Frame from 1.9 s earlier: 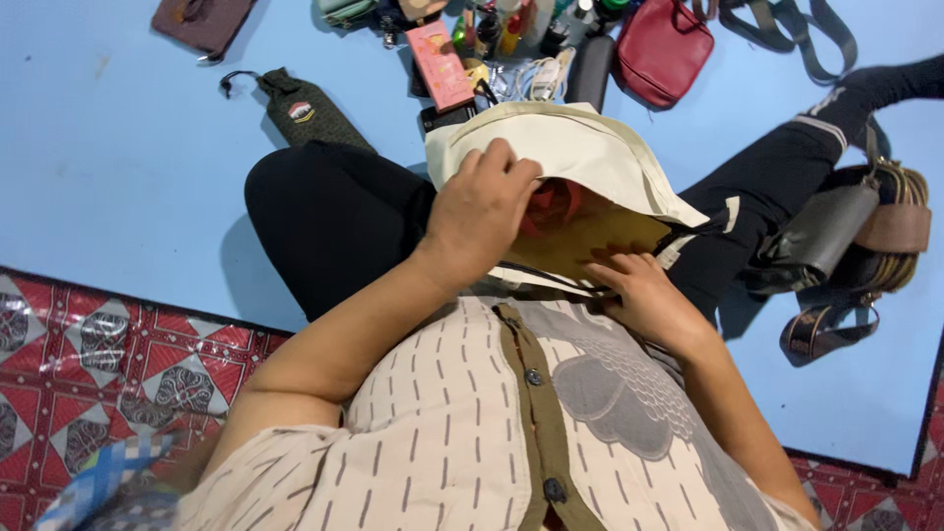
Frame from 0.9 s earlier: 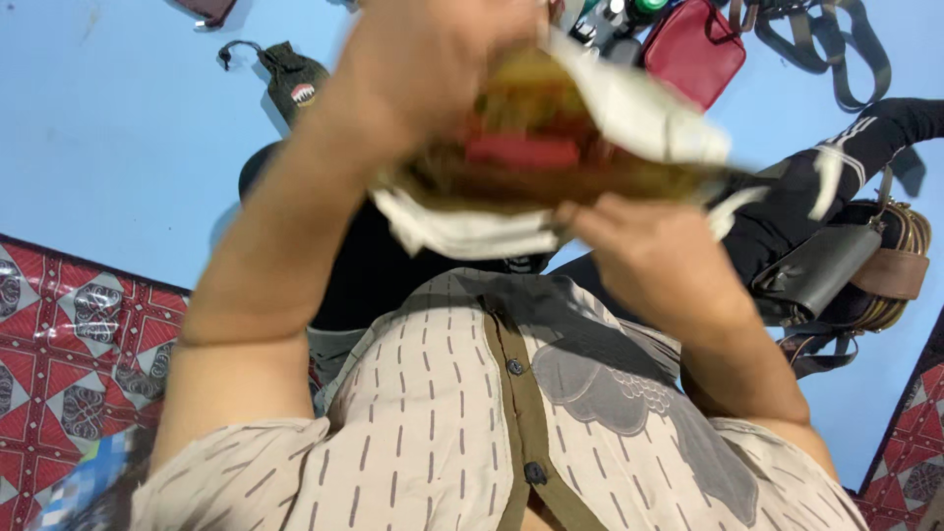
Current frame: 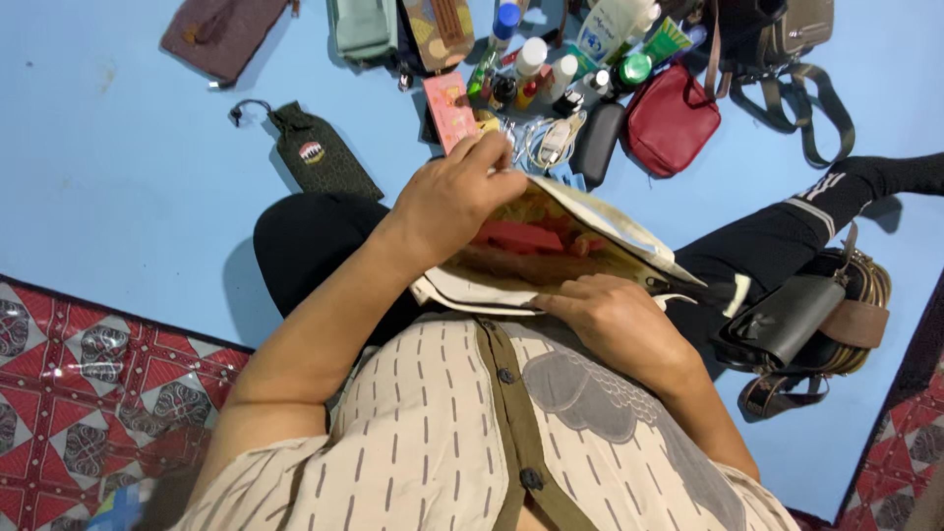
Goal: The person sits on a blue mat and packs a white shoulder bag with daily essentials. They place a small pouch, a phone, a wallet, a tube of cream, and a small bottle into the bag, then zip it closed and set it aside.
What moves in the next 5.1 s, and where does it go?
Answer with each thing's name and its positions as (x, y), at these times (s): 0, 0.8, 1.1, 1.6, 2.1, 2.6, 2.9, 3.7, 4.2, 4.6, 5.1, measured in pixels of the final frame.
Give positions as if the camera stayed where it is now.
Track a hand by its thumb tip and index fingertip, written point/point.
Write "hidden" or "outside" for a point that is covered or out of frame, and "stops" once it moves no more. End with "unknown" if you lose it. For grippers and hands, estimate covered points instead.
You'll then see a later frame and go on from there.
cream printed tote bag: (553, 248) (530, 244) (533, 207) (493, 174) (494, 174) (533, 184) (532, 189) (535, 180) (523, 185) stops
mint green wallet: (364, 27) (364, 27) (364, 27) (364, 27) outside outside (623, 13) (421, 189) (448, 189) (479, 176) (489, 174)
left hand: (503, 188)/(509, 184) (484, 225)/(504, 201) (428, 200)/(430, 152) (461, 208)/(462, 158) (444, 206)/(461, 201) (441, 177)/(469, 157) (453, 169)/(481, 147) (454, 154)/(488, 128) (452, 154)/(482, 136) (460, 165)/(493, 146) (463, 165)/(493, 148)
right hand: (567, 321)/(542, 299) (570, 261)/(545, 221) (463, 67)/(447, 49) (420, 41)/(395, 17) (409, 43)/outside outside (766, 23)/outside (513, 203)/(472, 172) (489, 176)/(470, 158) (517, 183)/(496, 154) (511, 185)/(502, 157)

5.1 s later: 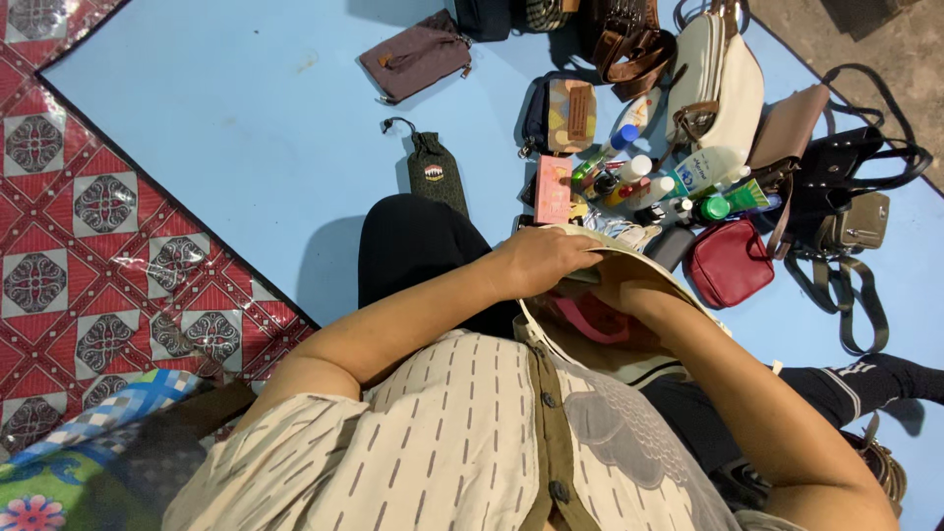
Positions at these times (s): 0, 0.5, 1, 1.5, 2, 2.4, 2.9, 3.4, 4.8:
mint green wallet: (584, 276) (584, 279) (583, 282) (610, 285) (610, 285) (610, 285) (610, 285) (610, 285) hidden
red leather pouch: (730, 263) (730, 263) (730, 263) (730, 263) (730, 263) (730, 263) (741, 286) (793, 374) (641, 318)
left hand: (567, 260)/(599, 256) (569, 263)/(597, 258) (569, 265)/(593, 262) (561, 265)/(583, 268) (551, 260)/(578, 261) (573, 262)/(586, 264) (568, 245)/(591, 249) (579, 265)/(604, 265) (552, 289)/(586, 289)
right hand: (589, 289)/(587, 262) (594, 277)/(591, 262) (582, 283)/(584, 260) (643, 402)/(628, 357) (652, 407)/(646, 379) (732, 283)/(777, 278) (731, 306)/(747, 310) (760, 424)/(795, 392) unknown

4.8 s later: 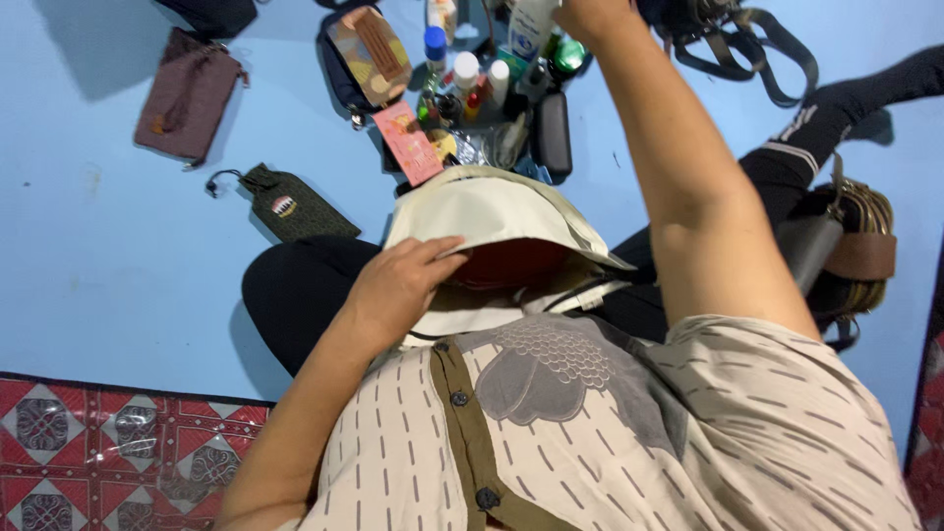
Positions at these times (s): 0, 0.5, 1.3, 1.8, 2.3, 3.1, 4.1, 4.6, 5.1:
cream printed tote bag: (501, 243) (502, 245) (499, 255) (491, 258) (433, 213) (314, 313) (299, 332) (294, 330) (303, 329)
white lotion bottle: hidden (546, 4) (471, 267) hidden hidden hidden hidden hidden hidden
black glasses case: (552, 134) (552, 134) (552, 134) (552, 134) (565, 122) (584, 105) (596, 121) stops
black-framed eyeglasses: hidden hidden hidden hidden hidden (464, 182) (467, 190) (494, 168) (551, 152)
black rectangular eyeglasses: hidden hidden hidden hidden hidden (515, 188) (521, 178) (525, 172) (583, 153)
left hand: (431, 282)/(462, 258) (437, 285)/(464, 262) (423, 274)/(454, 256) (484, 362)/(470, 307) (318, 221)/(348, 212) (266, 384)/(286, 362) (210, 422)/(231, 396) (202, 420)/(219, 401) (205, 419)/(228, 393)

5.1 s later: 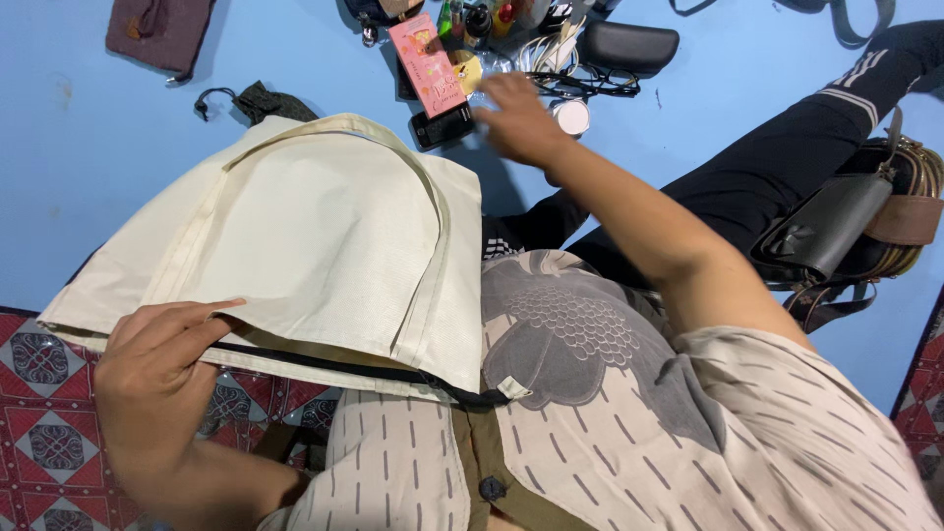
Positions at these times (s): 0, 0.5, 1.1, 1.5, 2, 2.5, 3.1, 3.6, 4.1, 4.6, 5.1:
cream printed tote bag: (302, 258) (300, 260) (300, 249) (308, 244) (316, 228) (427, 181) (451, 169) (454, 148) (466, 141) stops
white lotion bottle: hidden hidden hidden hidden hidden hidden hidden (442, 122) (418, 109) (377, 155) (294, 150)
pink box: (428, 65) (447, 78) (541, 110) (543, 118) (584, 123) (590, 115) stops
black mobile phone: (441, 125) (462, 140) (564, 161) (637, 140) (650, 138) stops
left hand: (201, 343)/(224, 318) (206, 352)/(224, 318) (208, 340)/(228, 308) (211, 330)/(232, 301) (227, 316)/(247, 289) (377, 214)/(405, 195) (432, 234)/(449, 224) (450, 254)/(467, 247) (461, 257)/(473, 248) (457, 251)/(477, 244) (459, 247)/(479, 239)
right hand: (492, 133)/(478, 116) (469, 155)/(448, 136) (569, 182)/(547, 145) (576, 143)/(565, 125) (556, 140)/(537, 102) (521, 227)/(506, 204) (550, 199)/(536, 181) (534, 101)/(510, 68) (469, 112)/(442, 94) (467, 199)/(425, 154) (505, 223)/(524, 209)

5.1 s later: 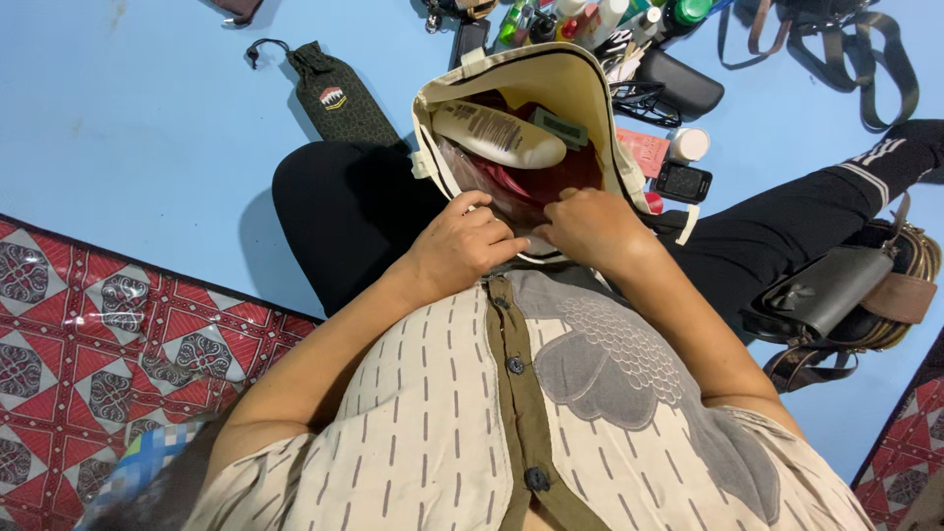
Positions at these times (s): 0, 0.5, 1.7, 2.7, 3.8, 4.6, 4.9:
cream printed tote bag: (524, 148) (534, 132) (517, 129) (524, 133) (481, 124) (492, 157) (487, 141)
dark drawstring pouch: (338, 99) (338, 99) (404, 39) (491, 140) (442, 141) hidden hidden
left hand: (501, 244)/(521, 241) (453, 167)/(448, 159) (399, 78)/(350, 33) (426, 89)/(424, 55) (601, 171)/(579, 172) (377, 70)/(358, 86) (360, 42)/(349, 60)
right hand: (540, 232)/(558, 222) (550, 201)/(547, 172) (573, 169)/(604, 96) (539, 197)/(545, 146) (631, 206)/(646, 195) (629, 229)/(644, 182) (512, 180)/(517, 122)

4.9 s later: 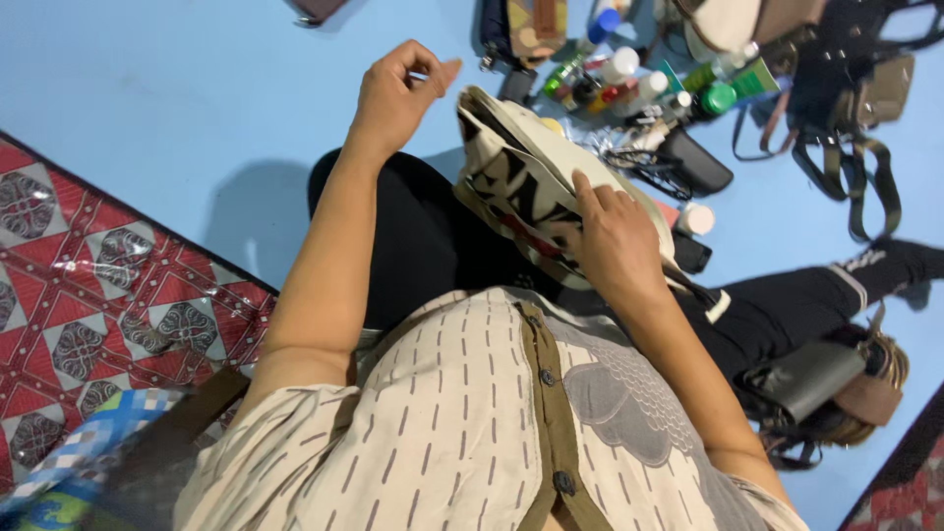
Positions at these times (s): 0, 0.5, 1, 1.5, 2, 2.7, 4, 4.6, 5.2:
cream printed tote bag: (553, 192) (537, 190) (486, 79) outside outside stops
purple quilted wristlet: (317, 7) outside (332, 30) (336, 121) (486, 56) (472, 80) (463, 90) (485, 79) (485, 79)
white shoulder bag with brown strap: (711, 21) (711, 21) (711, 21) (711, 21) (711, 21) outside outside (603, 306) (661, 274)
left hand: (452, 74)/(435, 85) (323, 5)/outside (346, 90)/(336, 90) (318, 164)/(314, 156) (467, 102)/(463, 86) (487, 171)/(485, 111) (484, 160)/(476, 118) (556, 211)/(574, 211) (558, 309)/(580, 246)
right hand: (559, 230)/(578, 182) (564, 212)/(575, 210) (545, 99)/(548, 83) outside (561, 150)/(561, 116) (716, 35)/(743, 6) outside (579, 321)/(577, 312) (576, 278)/(588, 252)

